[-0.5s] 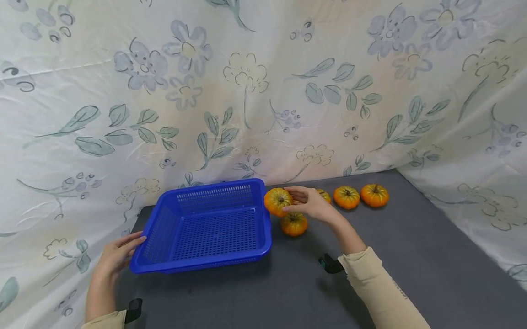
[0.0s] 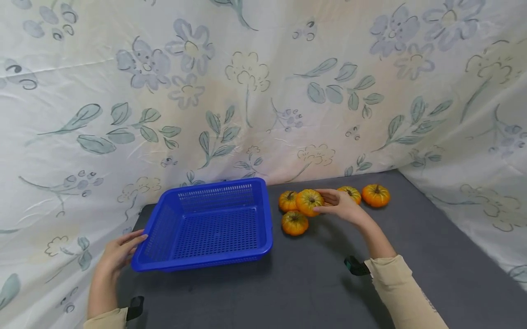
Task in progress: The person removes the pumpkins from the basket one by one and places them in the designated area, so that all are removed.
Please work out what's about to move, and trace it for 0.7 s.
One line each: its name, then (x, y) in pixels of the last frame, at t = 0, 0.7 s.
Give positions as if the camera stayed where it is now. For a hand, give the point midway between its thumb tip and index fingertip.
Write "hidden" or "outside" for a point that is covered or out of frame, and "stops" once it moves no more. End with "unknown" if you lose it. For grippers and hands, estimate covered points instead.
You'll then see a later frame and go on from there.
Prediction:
small orange pumpkin: (310, 202) (326, 221)
right hand: (318, 200) (332, 216)

